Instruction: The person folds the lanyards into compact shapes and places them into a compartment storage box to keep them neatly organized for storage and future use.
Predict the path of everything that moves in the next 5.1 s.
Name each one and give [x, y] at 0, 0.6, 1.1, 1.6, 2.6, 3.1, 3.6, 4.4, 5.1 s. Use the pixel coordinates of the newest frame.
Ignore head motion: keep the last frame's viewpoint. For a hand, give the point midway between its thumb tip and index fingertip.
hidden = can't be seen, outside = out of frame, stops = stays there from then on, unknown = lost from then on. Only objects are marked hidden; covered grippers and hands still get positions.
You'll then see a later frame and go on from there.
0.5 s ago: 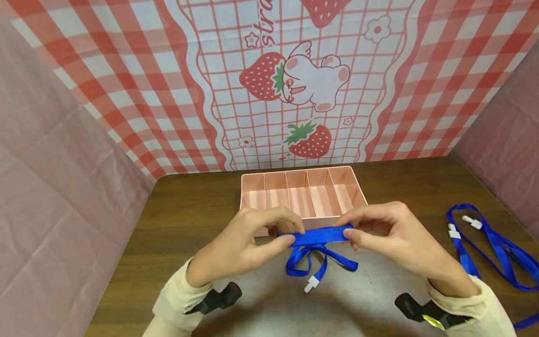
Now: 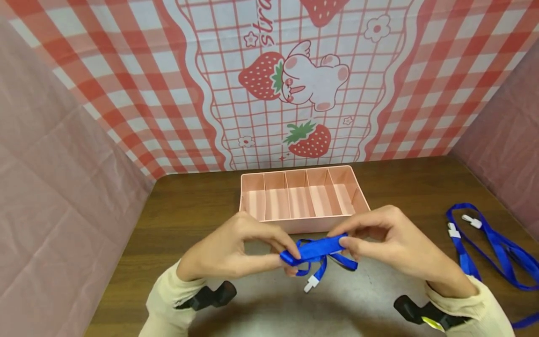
blue lanyard with white clip: [317, 248] [319, 254] [309, 241] [315, 230] [334, 224] [348, 188] [340, 192] [342, 196] [342, 196]
blue lanyard with white clip: [320, 265] [320, 265] [320, 265] [320, 265] [320, 265] [320, 265] [320, 265] [320, 265] [299, 251]
left hand: [299, 261] [316, 264] [321, 229] [319, 228] [316, 228] [283, 229] [283, 234] [282, 235] [286, 232]
right hand: [342, 239] [329, 247] [320, 231] [326, 231] [344, 222] [359, 186] [348, 192] [341, 218] [311, 271]

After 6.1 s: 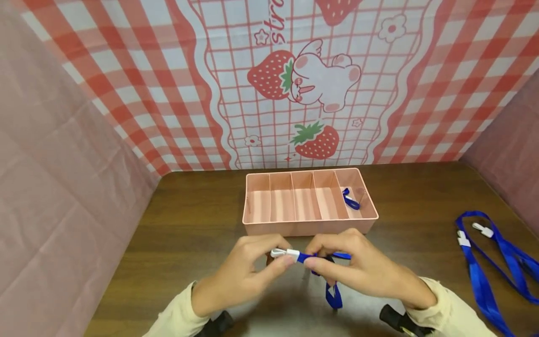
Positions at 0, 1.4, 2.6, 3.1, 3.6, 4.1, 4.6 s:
blue lanyard with white clip: [320, 266] [307, 243] [297, 248] [293, 249] [286, 249] [282, 251] [279, 250]
left hand: [299, 258] [271, 240] [219, 242] [205, 241] [186, 241] [178, 247] [168, 249]
right hand: [313, 265] [325, 251] [353, 256] [365, 263] [386, 267] [402, 266] [408, 260]

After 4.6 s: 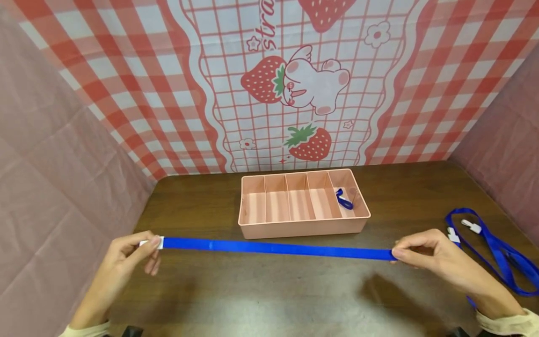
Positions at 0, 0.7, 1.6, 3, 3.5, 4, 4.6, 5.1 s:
blue lanyard with white clip: [273, 248] [267, 253] [281, 253] [295, 263] [300, 283] [302, 277] [300, 271] [296, 267]
left hand: [164, 249] [148, 248] [173, 246] [204, 254] [255, 259] [305, 261] [315, 261] [318, 245]
right hand: [398, 255] [400, 261] [399, 251] [408, 246] [372, 251] [333, 255] [324, 253] [315, 252]

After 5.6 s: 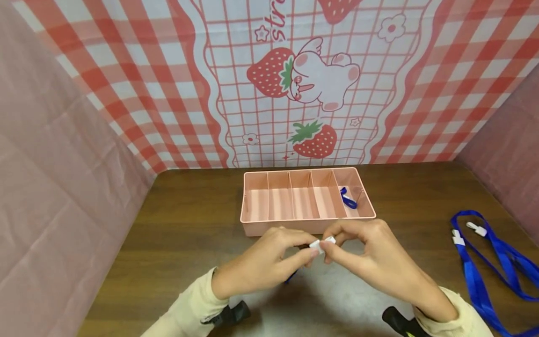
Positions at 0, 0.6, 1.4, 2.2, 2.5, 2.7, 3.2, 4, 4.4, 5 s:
blue lanyard with white clip: [312, 253] [307, 249] [316, 250] [315, 249] [315, 251] [315, 258] [313, 267] [305, 257] [301, 260] [308, 258]
left hand: [324, 251] [320, 254] [318, 253] [310, 252] [303, 254] [300, 260] [286, 270] [260, 259] [254, 259] [256, 265]
right hand: [325, 245] [327, 245] [330, 252] [336, 253] [341, 256] [343, 262] [351, 269] [362, 261] [367, 258] [371, 256]

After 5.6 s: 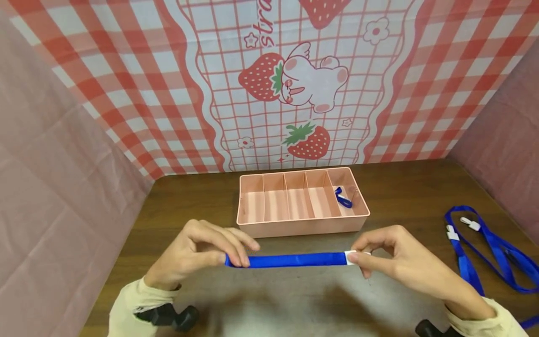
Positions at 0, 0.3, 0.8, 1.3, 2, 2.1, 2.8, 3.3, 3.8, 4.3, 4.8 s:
blue lanyard with white clip: [295, 260] [299, 260] [301, 255] [310, 253] [320, 255] [315, 250] [313, 247] [311, 252] [315, 249] [318, 247] [320, 258]
left hand: [240, 260] [251, 258] [258, 252] [292, 252] [326, 250] [320, 247] [316, 243] [313, 248] [304, 251] [296, 248] [303, 264]
right hand: [357, 259] [355, 259] [352, 253] [343, 253] [327, 251] [329, 248] [329, 247] [326, 252] [338, 249] [341, 248] [341, 256]

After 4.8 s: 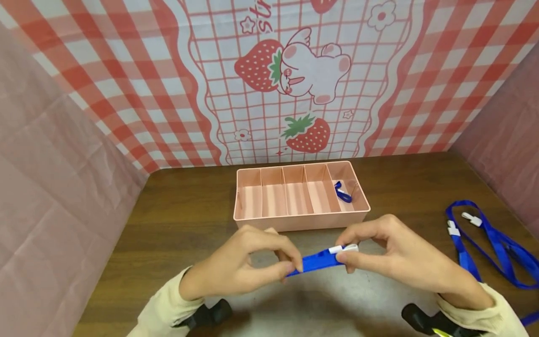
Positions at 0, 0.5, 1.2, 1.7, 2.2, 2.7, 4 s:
blue lanyard with white clip: [320, 259] [319, 281] [304, 258] [304, 248] [308, 252] [307, 264] [315, 187]
left hand: [303, 265] [304, 303] [320, 249] [313, 239] [305, 252] [302, 265] [281, 230]
right hand: [342, 257] [337, 272] [313, 251] [310, 254] [320, 253] [314, 266] [324, 191]

